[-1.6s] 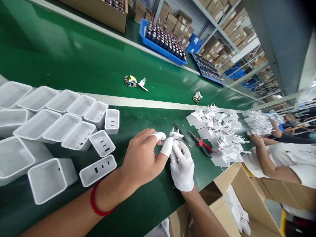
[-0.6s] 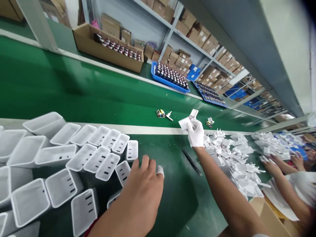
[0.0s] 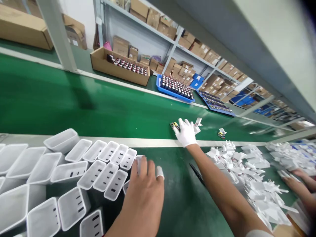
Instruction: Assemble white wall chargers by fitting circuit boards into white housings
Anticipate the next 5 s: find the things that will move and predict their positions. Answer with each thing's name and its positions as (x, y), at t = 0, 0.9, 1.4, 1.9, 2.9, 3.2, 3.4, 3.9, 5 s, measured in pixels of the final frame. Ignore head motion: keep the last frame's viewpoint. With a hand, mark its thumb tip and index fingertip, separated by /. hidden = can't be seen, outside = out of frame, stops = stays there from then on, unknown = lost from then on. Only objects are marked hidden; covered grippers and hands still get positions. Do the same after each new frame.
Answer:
circuit board with white plug cover: (175, 126) (269, 208) (222, 220) (220, 218) (224, 218) (225, 215) (225, 218) (208, 219) (200, 221)
white charger housing: (139, 161) (165, 179) (168, 190) (168, 190) (189, 200) (195, 211) (203, 229) (194, 214) (191, 213)
left hand: (153, 202)/(156, 183) (172, 201)/(177, 198) (216, 231)/(202, 200) outside/(204, 214) (185, 209)/(185, 181) (191, 219)/(183, 201) outside/(190, 230) (196, 231)/(191, 210) (190, 230)/(189, 208)
right hand: (176, 129)/(180, 121) (233, 166)/(206, 166) (236, 205)/(203, 186) unknown

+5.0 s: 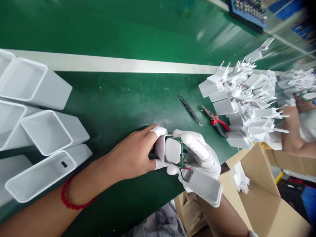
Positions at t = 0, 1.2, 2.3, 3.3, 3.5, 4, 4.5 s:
circuit board with white plug cover: (174, 151) (173, 152) (175, 151) (169, 151) (161, 151) (173, 154) (184, 167)
white charger housing: (161, 149) (161, 149) (163, 148) (168, 152) (175, 151) (171, 155) (166, 154)
left hand: (160, 160)/(163, 143) (159, 158)/(164, 141) (160, 159)/(163, 139) (167, 162)/(172, 132) (176, 170)/(176, 130) (160, 155)/(171, 135) (158, 154)/(164, 143)
right hand: (169, 168)/(185, 137) (175, 164)/(185, 135) (173, 166)/(184, 136) (168, 181)/(193, 171) (165, 186)/(188, 188) (160, 185)/(203, 165) (178, 169)/(203, 150)

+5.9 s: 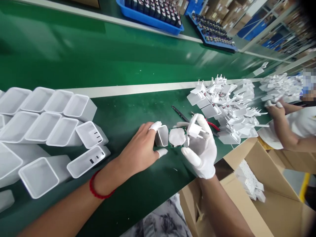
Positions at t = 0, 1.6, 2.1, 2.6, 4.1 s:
circuit board with white plug cover: (178, 137) (169, 148) (170, 140) hidden (172, 126)
white charger housing: (162, 136) (162, 152) (166, 145) hidden hidden
left hand: (163, 149)/(162, 124) (157, 147)/(158, 136) (156, 146)/(160, 132) (144, 133)/(153, 122) (144, 134)/(152, 127)
right hand: (183, 149)/(198, 115) (169, 146)/(172, 114) (161, 147)/(163, 132) unknown

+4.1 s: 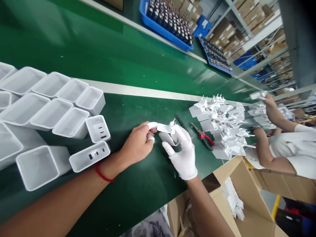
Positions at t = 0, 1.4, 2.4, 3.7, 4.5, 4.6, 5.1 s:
circuit board with white plug cover: (170, 133) (202, 75) stops
white charger housing: (90, 157) (90, 157) (90, 157) (149, 148) (151, 148) stops
circuit board with white plug cover: hidden (101, 53) (101, 53) (101, 53) (101, 53) (101, 53) (125, 67)
left hand: (148, 136)/(157, 131) (156, 144)/(158, 137) (159, 155)/(166, 149) (136, 156)/(154, 139) (152, 160)/(150, 132) (152, 162)/(151, 137) (150, 165)/(150, 141)

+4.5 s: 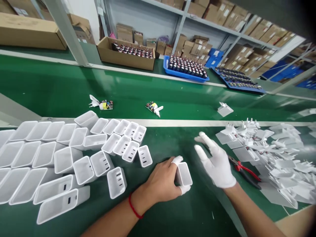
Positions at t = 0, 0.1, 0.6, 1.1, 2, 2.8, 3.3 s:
white charger housing: (184, 174) (183, 176) (185, 176) (183, 174) (181, 181) (185, 171) (188, 182)
circuit board with white plug cover: (153, 107) (153, 107) (159, 107) (182, 110) (198, 176) (211, 172) (203, 177)
left hand: (186, 187)/(181, 158) (187, 189)/(182, 162) (186, 193)/(182, 167) (185, 189)/(182, 161) (202, 178)/(192, 156) (186, 185)/(185, 156) (195, 201)/(182, 165)
right hand: (198, 147)/(200, 133) (179, 131)/(182, 115) (161, 111)/(165, 112) (183, 117)/(185, 110) (212, 186)/(207, 155) (223, 176)/(219, 152) (210, 194)/(234, 159)

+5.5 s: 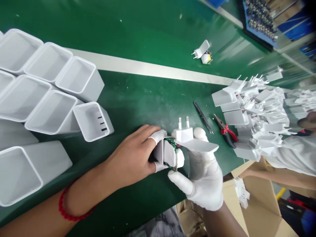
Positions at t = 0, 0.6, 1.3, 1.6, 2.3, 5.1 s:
white charger housing: (159, 152) (163, 149) (179, 133) (200, 132) (177, 130) (245, 35)
circuit board with white plug cover: (172, 153) (171, 148) (185, 121) (216, 121) (181, 120) (258, 8)
left hand: (159, 157)/(164, 136) (159, 154)/(162, 137) (147, 135)/(152, 128) (148, 137)/(154, 130) (148, 139)/(158, 130) (152, 134)/(154, 125)
right hand: (173, 177)/(205, 134) (163, 169)/(180, 154) (186, 144)/(195, 127) (191, 141)/(210, 124) (186, 124)/(181, 116) (172, 123)/(176, 113)

